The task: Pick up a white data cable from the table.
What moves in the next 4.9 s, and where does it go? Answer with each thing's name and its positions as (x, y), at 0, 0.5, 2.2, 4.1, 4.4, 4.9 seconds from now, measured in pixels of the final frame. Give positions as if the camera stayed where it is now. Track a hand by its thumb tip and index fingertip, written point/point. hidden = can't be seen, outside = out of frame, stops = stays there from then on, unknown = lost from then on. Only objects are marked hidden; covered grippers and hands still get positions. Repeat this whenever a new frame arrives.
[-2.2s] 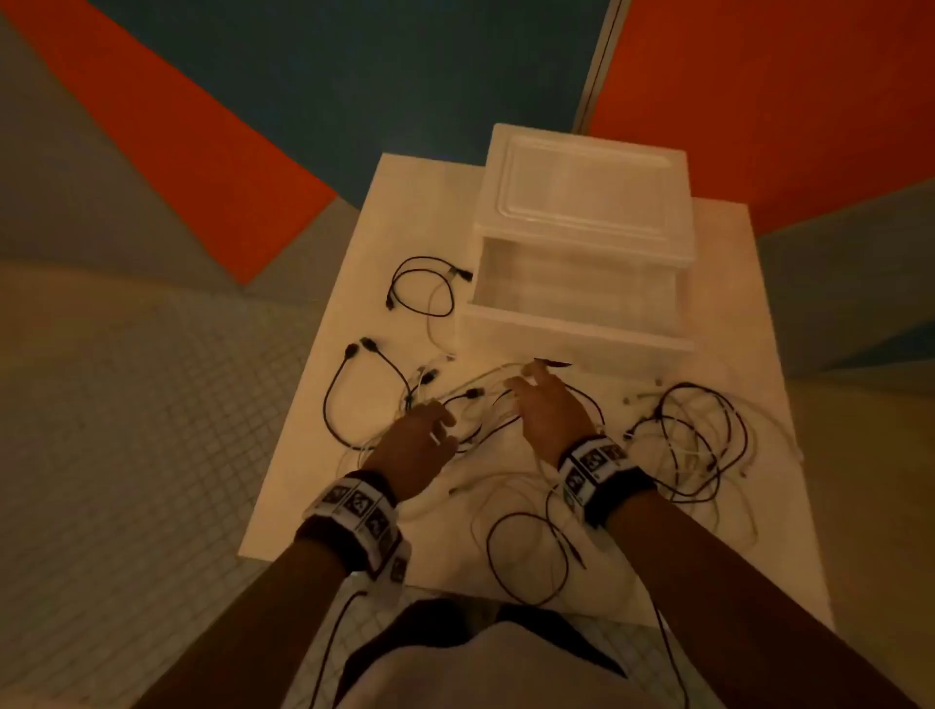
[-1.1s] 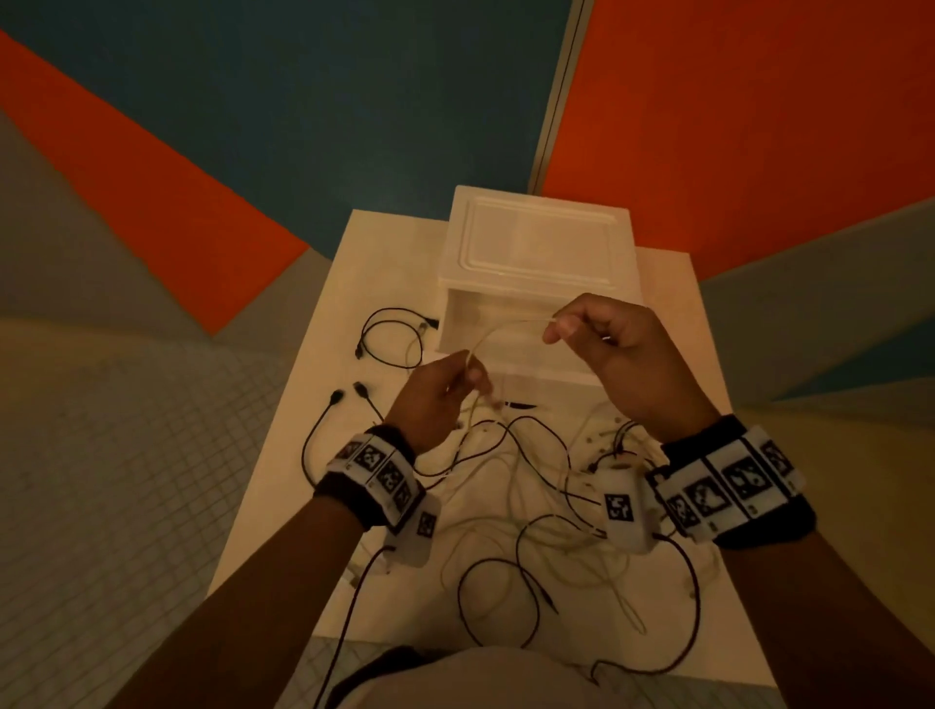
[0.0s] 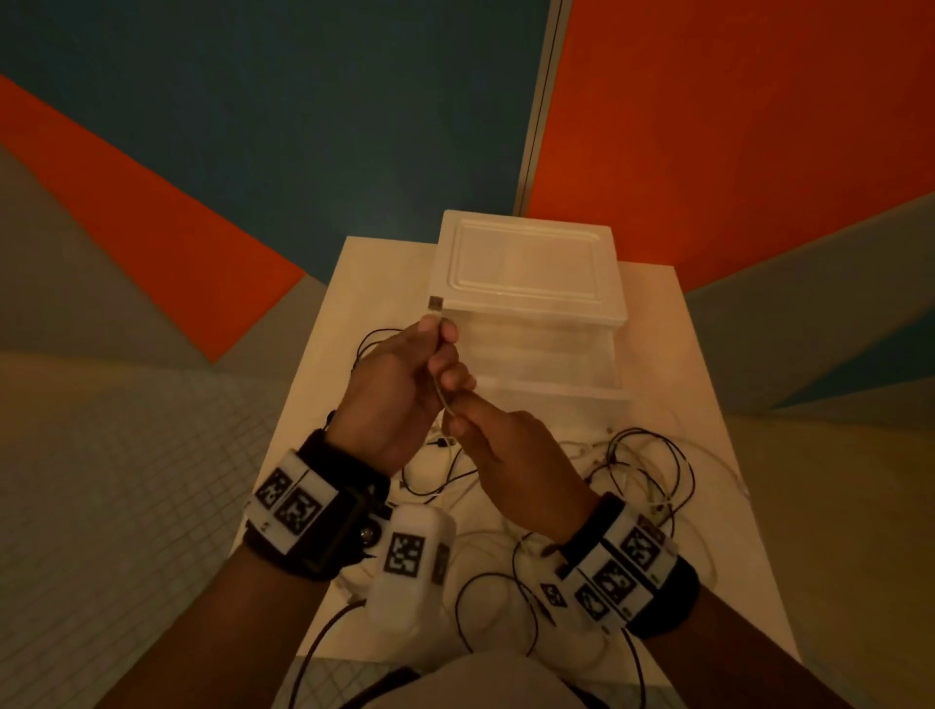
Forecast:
white data cables (bunch): (441, 395) (337, 337) (342, 377) hidden hidden hidden
left hand: (435, 322)/(462, 339) (204, 183)/(202, 194) (265, 241)/(288, 274) unknown
right hand: (451, 417)/(438, 416) (596, 454)/(599, 487) (614, 440)/(611, 471) unknown

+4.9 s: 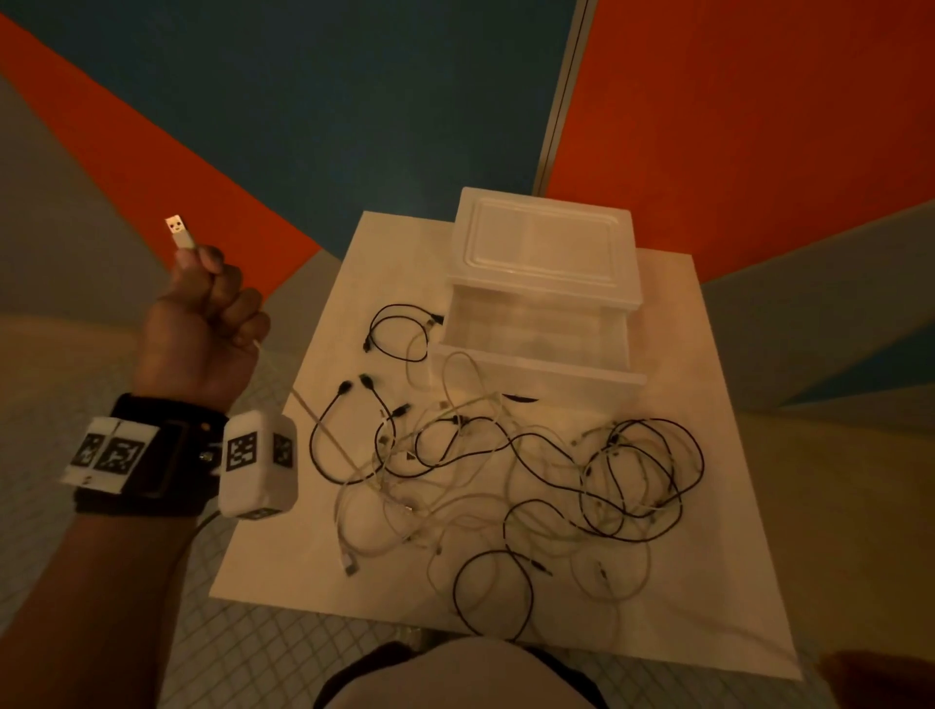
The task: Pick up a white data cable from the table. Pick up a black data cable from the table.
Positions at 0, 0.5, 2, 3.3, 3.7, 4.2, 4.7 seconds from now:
white data cables (bunch): hidden hidden (356, 439) (421, 396) (392, 394) (333, 413) (342, 421)

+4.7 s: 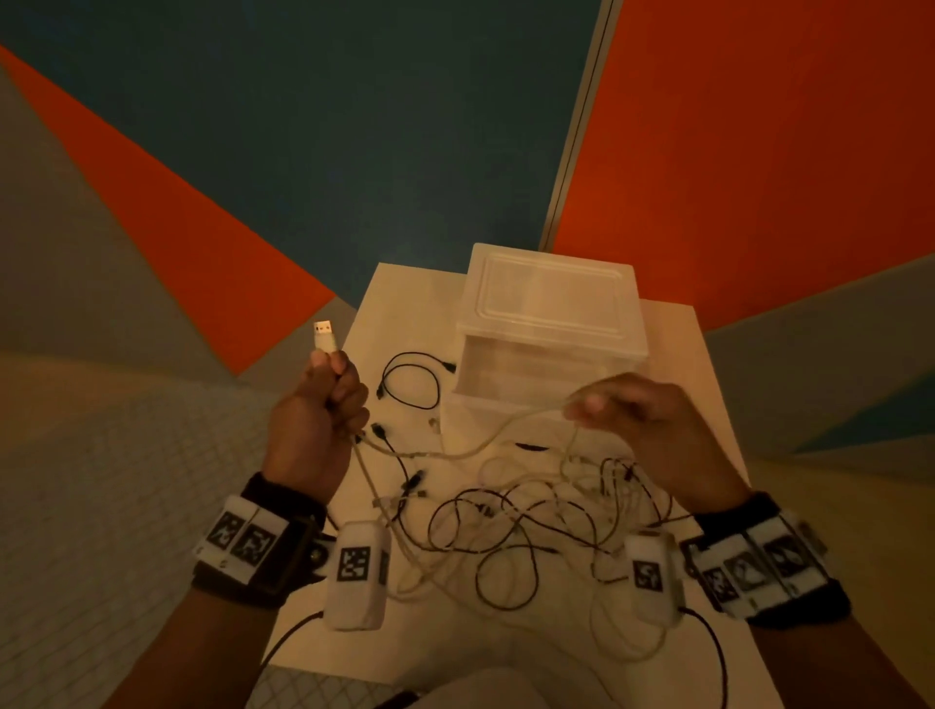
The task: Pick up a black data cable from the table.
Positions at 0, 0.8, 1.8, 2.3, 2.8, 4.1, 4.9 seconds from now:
white data cables (bunch): (365, 472) (500, 440) (364, 434) (340, 444) (391, 473) (367, 519) (394, 492)
left hand: (323, 354)/(340, 372) (502, 392)/(509, 424) (344, 321)/(351, 337) (310, 324)/(322, 351) (362, 353)/(368, 375) (347, 423)/(350, 451) (384, 409)/(392, 420)
right hand: (596, 394)/(577, 397) (529, 374)/(516, 346) (610, 448)/(594, 463) unknown

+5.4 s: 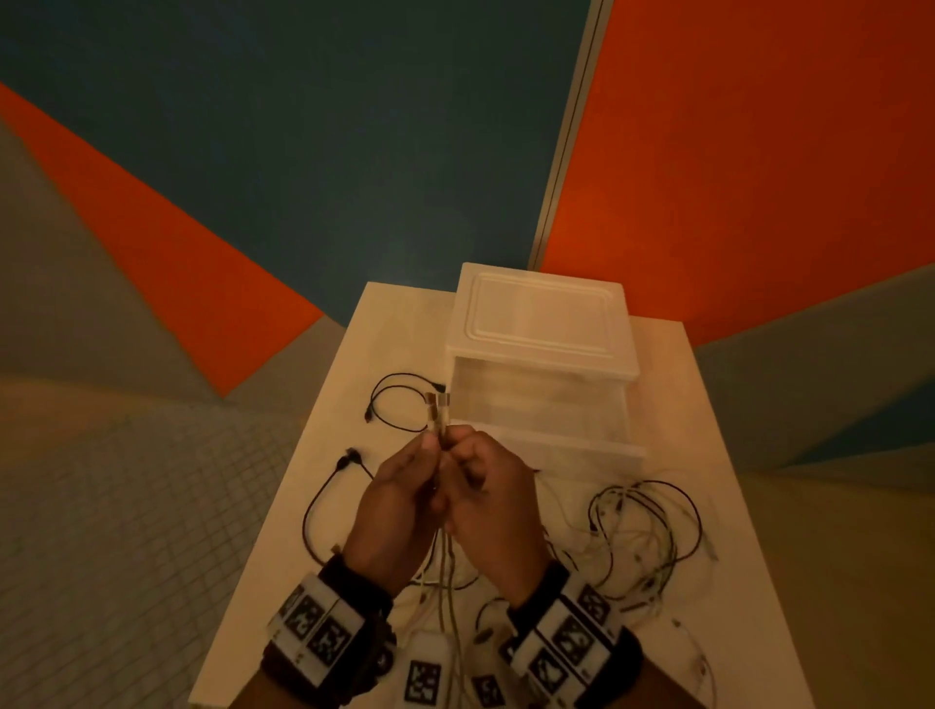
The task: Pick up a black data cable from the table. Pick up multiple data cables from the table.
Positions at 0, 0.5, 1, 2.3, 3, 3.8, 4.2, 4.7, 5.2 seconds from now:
white data cables (bunch): (446, 534) (448, 532) (348, 486) (338, 590) (358, 579) (434, 524) (443, 518) (441, 546) (438, 546)
left hand: (433, 438)/(468, 442) (425, 433)/(440, 453) (296, 390)/(303, 402) (329, 486)/(330, 511) (343, 473)/(355, 494) (420, 437)/(452, 465) (433, 451)/(465, 471) (442, 467)/(473, 443) (448, 467)/(466, 491)
right hand: (442, 452)/(430, 455) (471, 500)/(467, 536) (614, 605)/(628, 645) (435, 503)/(425, 497) (481, 391)/(481, 391) (434, 438)/(424, 471) (446, 433)/(436, 454) (445, 440)/(448, 442) (447, 431)/(447, 440)

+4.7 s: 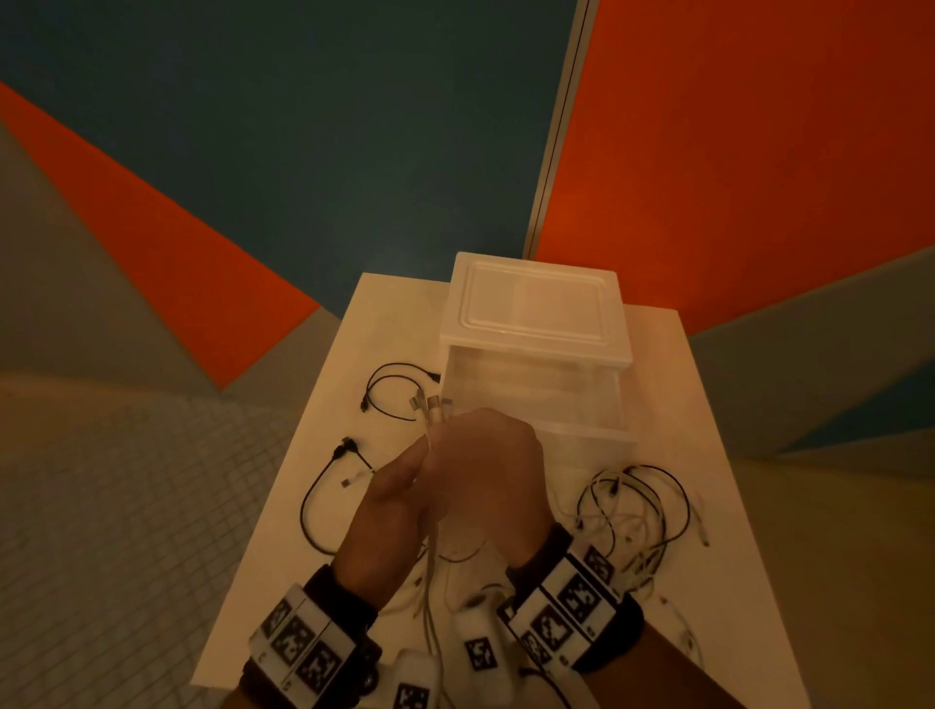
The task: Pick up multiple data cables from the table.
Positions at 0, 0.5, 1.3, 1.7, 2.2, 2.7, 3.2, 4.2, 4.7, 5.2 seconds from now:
white data cables (bunch): (432, 526) (429, 527) (432, 527) (414, 502) (355, 488) (368, 500) (431, 517) (359, 492) hidden hidden
left hand: (433, 450)/(464, 427) (438, 449)/(457, 473) (431, 443)/(465, 430) (390, 424)/(405, 436) (324, 388)/(337, 400) (351, 407)/(361, 421) (440, 425)/(446, 452) (338, 399)/(347, 412) unknown
right hand: (436, 424)/(439, 425) (438, 415)/(437, 423) (430, 422)/(452, 417) (435, 462)/(446, 486) (549, 572)/(564, 599) (634, 412)/(629, 445) (473, 460)/(474, 495) (713, 396)/(697, 413) unknown

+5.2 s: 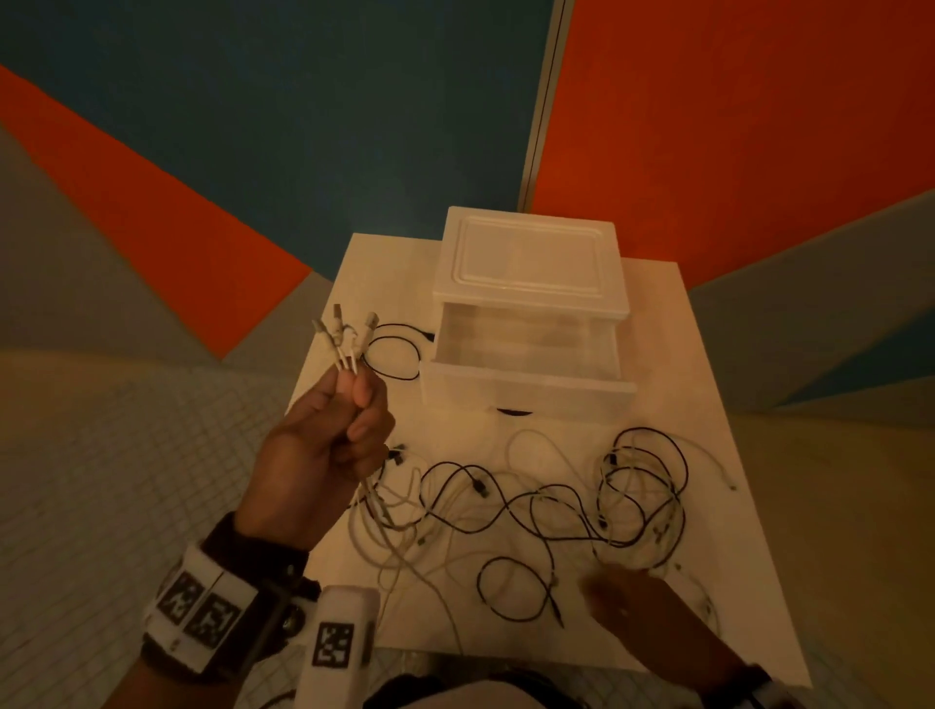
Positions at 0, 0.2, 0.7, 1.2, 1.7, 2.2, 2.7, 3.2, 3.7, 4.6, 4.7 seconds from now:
white data cables (bunch): hidden hidden (351, 493) (358, 495) (358, 487) (358, 486) (364, 480) (388, 465) (419, 459) (405, 448) (400, 444)
black data cable: (505, 504) (505, 504) (505, 504) (505, 504) (505, 504) (426, 391) (421, 311) (431, 357) (393, 334) (385, 348) (398, 349)

